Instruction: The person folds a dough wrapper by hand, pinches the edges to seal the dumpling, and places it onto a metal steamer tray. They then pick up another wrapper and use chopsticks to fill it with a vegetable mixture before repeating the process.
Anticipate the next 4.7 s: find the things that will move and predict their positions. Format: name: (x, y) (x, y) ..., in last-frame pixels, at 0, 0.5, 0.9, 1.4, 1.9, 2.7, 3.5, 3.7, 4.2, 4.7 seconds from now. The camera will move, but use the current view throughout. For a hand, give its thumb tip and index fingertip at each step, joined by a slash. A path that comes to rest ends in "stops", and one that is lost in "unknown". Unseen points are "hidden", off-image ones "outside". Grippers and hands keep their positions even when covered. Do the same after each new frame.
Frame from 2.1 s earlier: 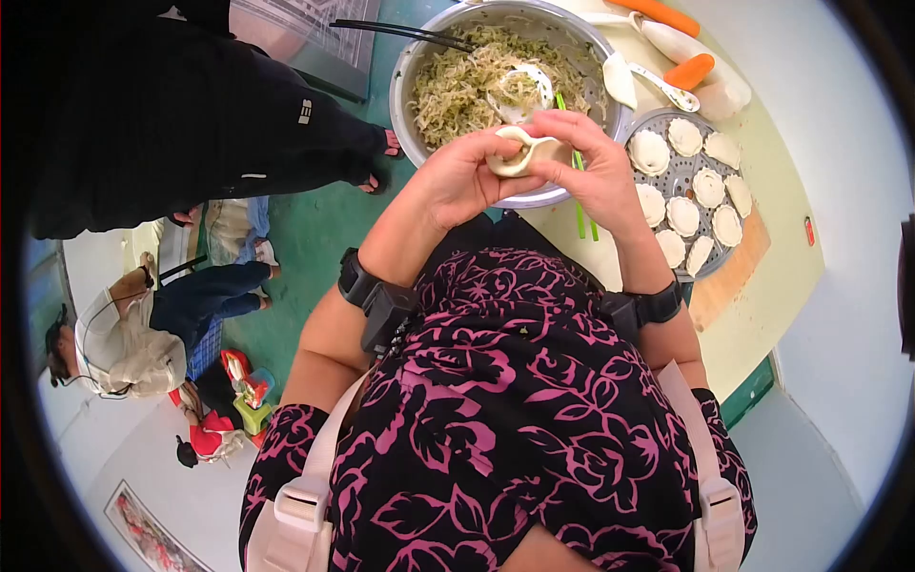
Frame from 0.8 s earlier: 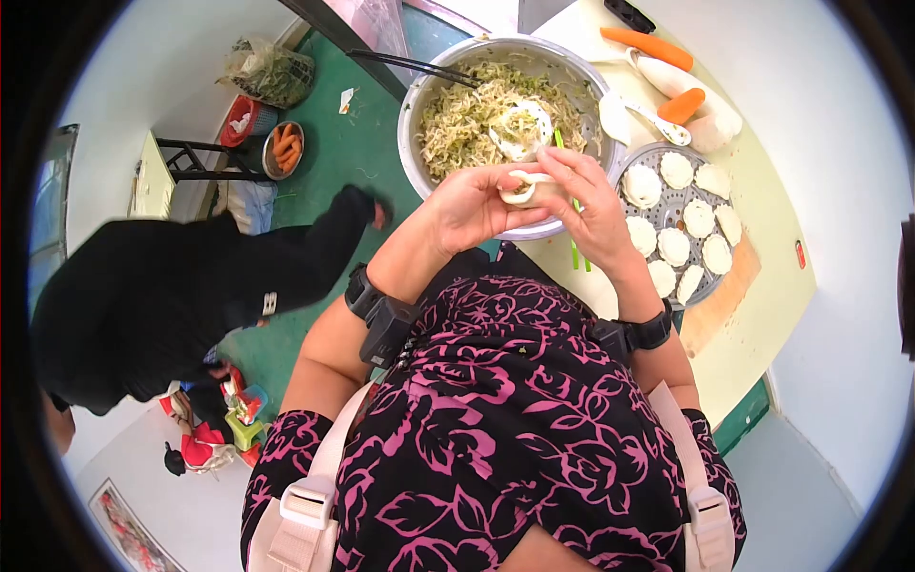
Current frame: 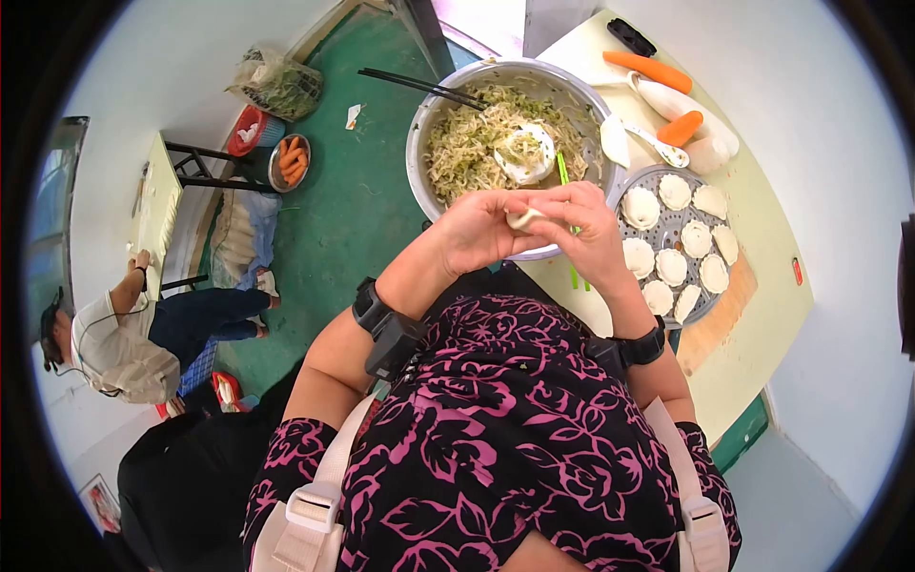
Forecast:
crescent-shaped dumpling: (526, 217) (531, 213) (536, 215) (585, 186) (547, 192) (530, 208) (532, 223) (521, 201) (525, 200) (520, 193)
left hand: (524, 199)/(556, 200) (520, 177)/(557, 187) (501, 146)/(563, 182) (507, 161)/(510, 160) (545, 190)/(540, 164) (536, 207)/(542, 193) (533, 209)/(542, 198) (514, 184)/(527, 177) (512, 181)/(530, 178) (516, 187)/(524, 173)
right hand: (537, 228)/(538, 203) (530, 227)/(533, 206) (529, 231)/(534, 200) (617, 152)/(597, 149) (567, 161)/(552, 157) (550, 166)/(545, 168) (533, 174)/(532, 167) (545, 174)/(546, 180) (558, 165)/(551, 181) (540, 169)/(548, 183)

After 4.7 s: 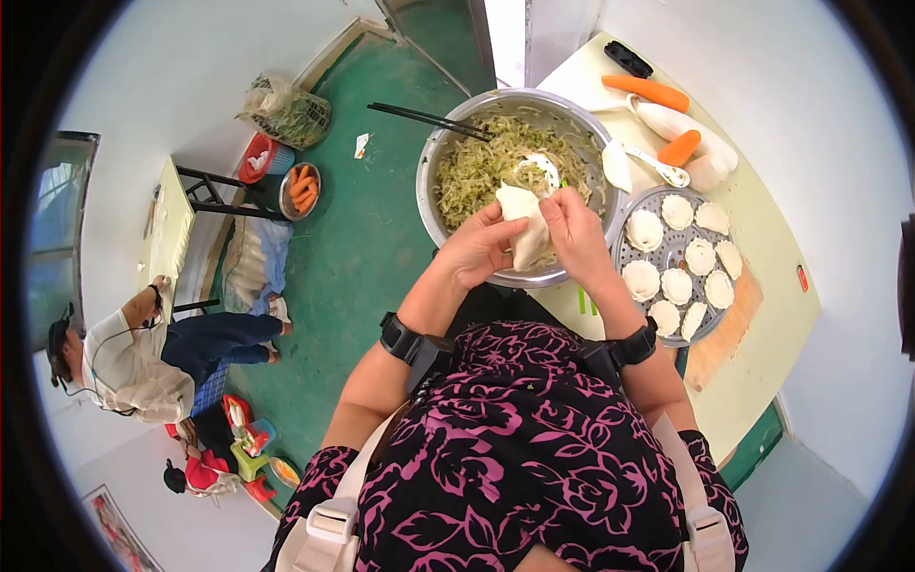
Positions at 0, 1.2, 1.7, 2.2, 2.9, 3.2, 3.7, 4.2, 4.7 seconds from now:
crescent-shaped dumpling: (526, 225) (518, 220) (514, 209) (508, 197) (508, 188) (516, 190) (519, 191) (510, 189) (510, 186)
left hand: (522, 219)/(530, 205) (516, 209)/(525, 202) (511, 205)/(513, 195) (504, 196)/(508, 188) (498, 187)/(503, 181) (505, 189)/(508, 180) (513, 198)/(514, 184) (514, 201)/(509, 179) (510, 195)/(506, 177)
right hand: (544, 202)/(552, 214) (538, 215)/(540, 231) (539, 212)/(536, 237) (531, 214)/(530, 236) (532, 216)/(530, 233) (554, 214)/(549, 223) (547, 204)/(551, 222) (540, 207)/(545, 224) (540, 207)/(549, 221)

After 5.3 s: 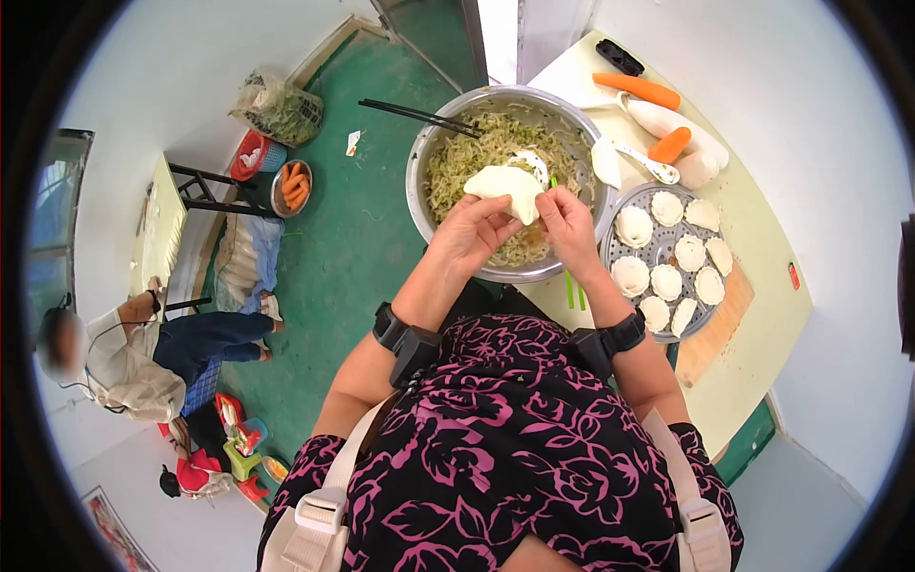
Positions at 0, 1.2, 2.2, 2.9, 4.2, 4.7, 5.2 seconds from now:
crescent-shaped dumpling: (509, 187) (509, 192) (515, 198) (515, 199) (519, 206) (517, 201) (520, 214)
left hand: (504, 196)/(509, 181) (503, 185)/(508, 177) (507, 189)/(512, 179) (505, 188)/(515, 178) (516, 191)/(526, 185) (508, 180)/(520, 178) (517, 192)/(530, 192)

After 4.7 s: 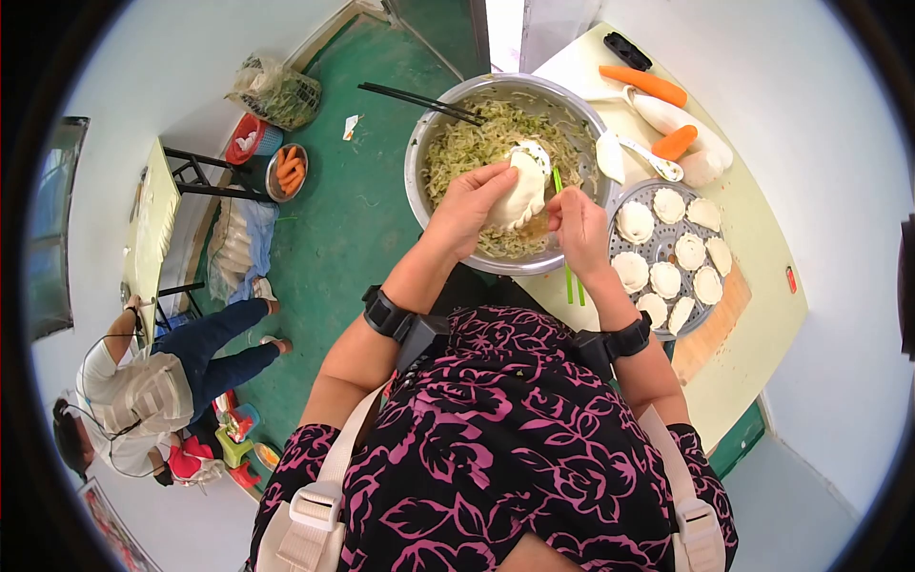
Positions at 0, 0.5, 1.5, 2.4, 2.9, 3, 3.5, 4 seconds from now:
crescent-shaped dumpling: (520, 193) (523, 206) (519, 223) (517, 229) (519, 225) (517, 226) (509, 241) (513, 240)
left hand: (513, 171)/(525, 169) (521, 183)/(534, 184) (530, 202)/(541, 192) (528, 213)/(544, 202) (522, 206)/(535, 200) (525, 207)/(535, 205) (526, 225)/(531, 228) (522, 223)/(536, 223)
right hand: (554, 197)/(551, 213) (538, 196)/(550, 213) (544, 203)/(546, 221) (545, 207)/(553, 219) (563, 205)/(560, 222) (566, 197)/(563, 218) (539, 218)/(550, 226) (554, 207)/(554, 227)

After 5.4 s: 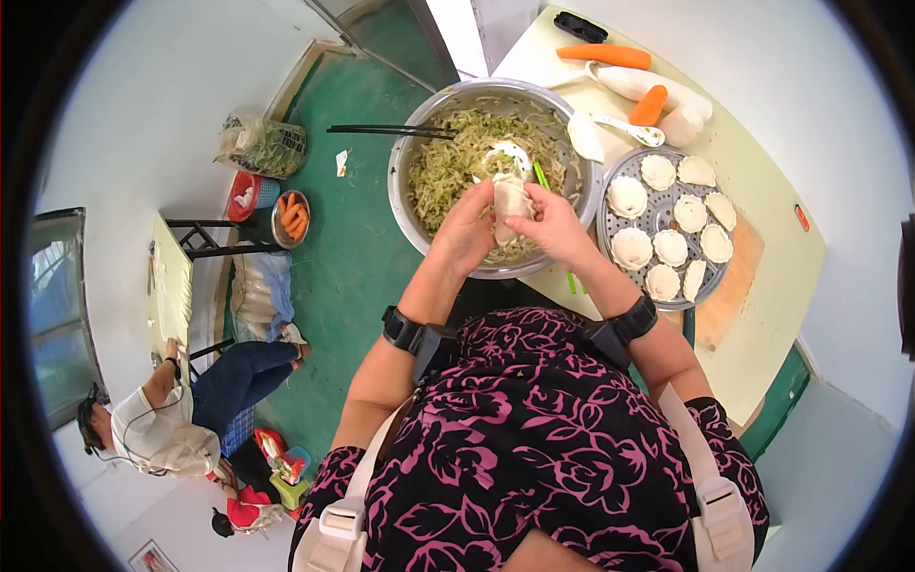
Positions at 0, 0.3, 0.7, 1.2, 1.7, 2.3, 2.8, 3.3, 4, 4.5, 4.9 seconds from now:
crescent-shaped dumpling: (510, 204) (512, 203) (535, 205) (541, 206) (542, 214) (548, 213) (575, 207) (731, 281) (724, 286) (715, 261) (706, 282)
left hand: (488, 182)/(513, 181) (509, 196)/(516, 187) (525, 187)/(532, 173) (528, 192)/(536, 187) (537, 207)/(537, 193) (550, 218)/(553, 202) (569, 229)/(571, 189) (530, 194)/(538, 182) (574, 187)/(586, 186) (656, 189)/(655, 177) (635, 190)/(626, 178)
right hand: (507, 218)/(507, 193) (508, 229)/(518, 193) (535, 209)/(533, 199) (538, 215)/(539, 205) (556, 192)/(551, 198) (564, 191)/(557, 194) (584, 205)/(567, 197) (746, 273)/(731, 265) (740, 281)/(726, 270) (733, 256)/(716, 245) (721, 278)/(706, 270)

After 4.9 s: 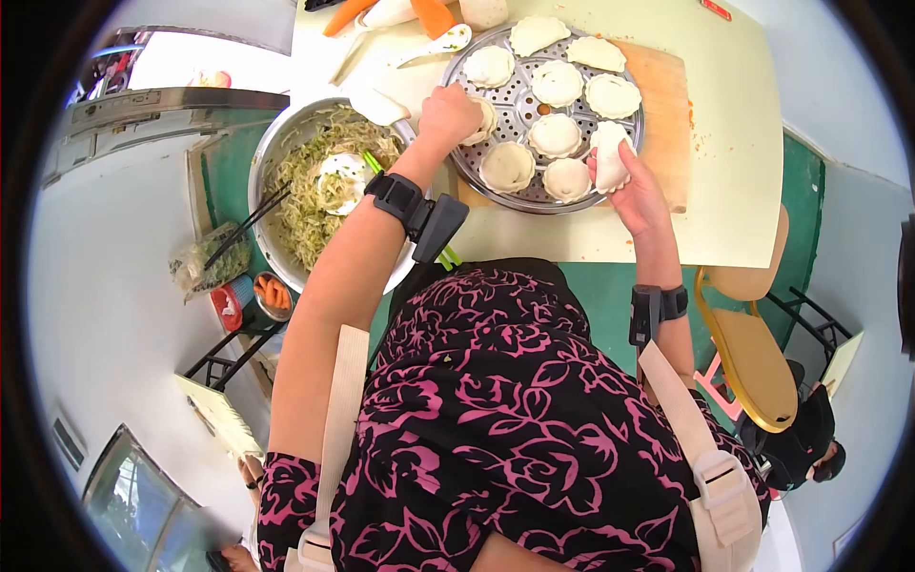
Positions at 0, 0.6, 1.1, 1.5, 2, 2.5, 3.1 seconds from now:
left hand: (471, 106)/(459, 99) (479, 118)/(463, 102) (479, 116)/(470, 105) (476, 115)/(470, 106) (483, 73)/(459, 72) (492, 63)/(465, 62) (491, 61)/(478, 47)
right hand: (626, 143)/(606, 140) (610, 141)/(595, 136) stops

